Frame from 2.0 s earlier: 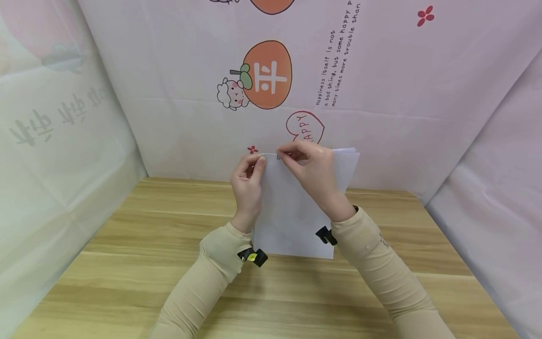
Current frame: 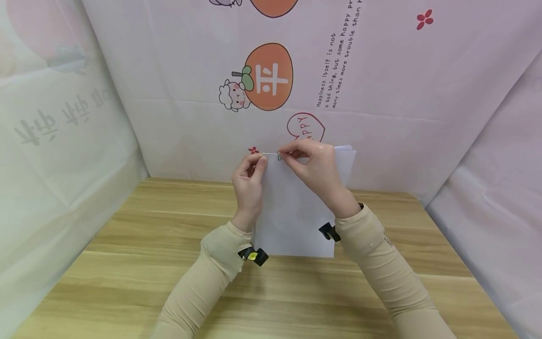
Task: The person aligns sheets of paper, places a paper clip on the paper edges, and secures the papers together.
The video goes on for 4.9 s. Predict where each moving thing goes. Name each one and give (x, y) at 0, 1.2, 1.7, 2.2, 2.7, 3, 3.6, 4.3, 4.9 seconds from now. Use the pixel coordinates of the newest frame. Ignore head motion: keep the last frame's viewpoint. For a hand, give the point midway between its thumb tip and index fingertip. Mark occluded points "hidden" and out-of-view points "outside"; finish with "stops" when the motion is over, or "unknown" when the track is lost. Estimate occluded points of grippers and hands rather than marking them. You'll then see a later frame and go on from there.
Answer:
right hand: (287, 153) (286, 154) (286, 154) (286, 155) (288, 155) (296, 154) (317, 155) (342, 153) (346, 165)

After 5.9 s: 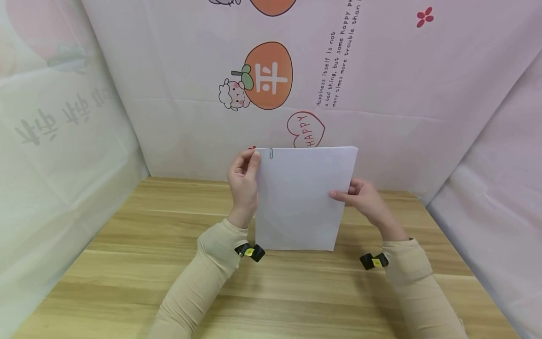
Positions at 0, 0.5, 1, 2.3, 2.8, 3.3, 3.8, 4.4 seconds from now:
left hand: (264, 152) (265, 152) (266, 153) (274, 171) (275, 179) stops

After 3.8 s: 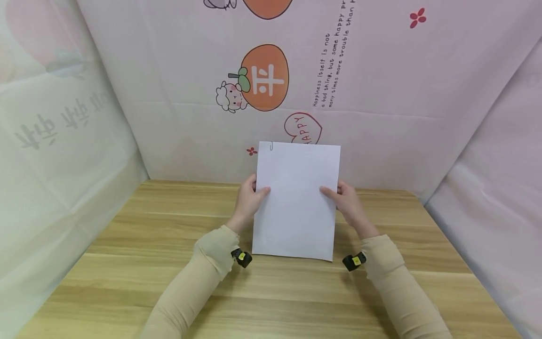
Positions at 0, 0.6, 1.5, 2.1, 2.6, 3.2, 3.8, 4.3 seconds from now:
stack of white paper sheets: (296, 201) (296, 201) (294, 210) (293, 217) (294, 222) (294, 226) stops
green paper clip: (271, 146) (273, 147) (274, 157) (277, 166) (275, 174) (274, 180) (274, 187) (273, 188)
left hand: (273, 182) (274, 182) (274, 186) (275, 191) (276, 196) (275, 200) (271, 205) (268, 206)
right hand: (327, 186) (327, 184) (327, 191) (323, 197) (323, 203) (322, 206) (324, 210) (326, 209)

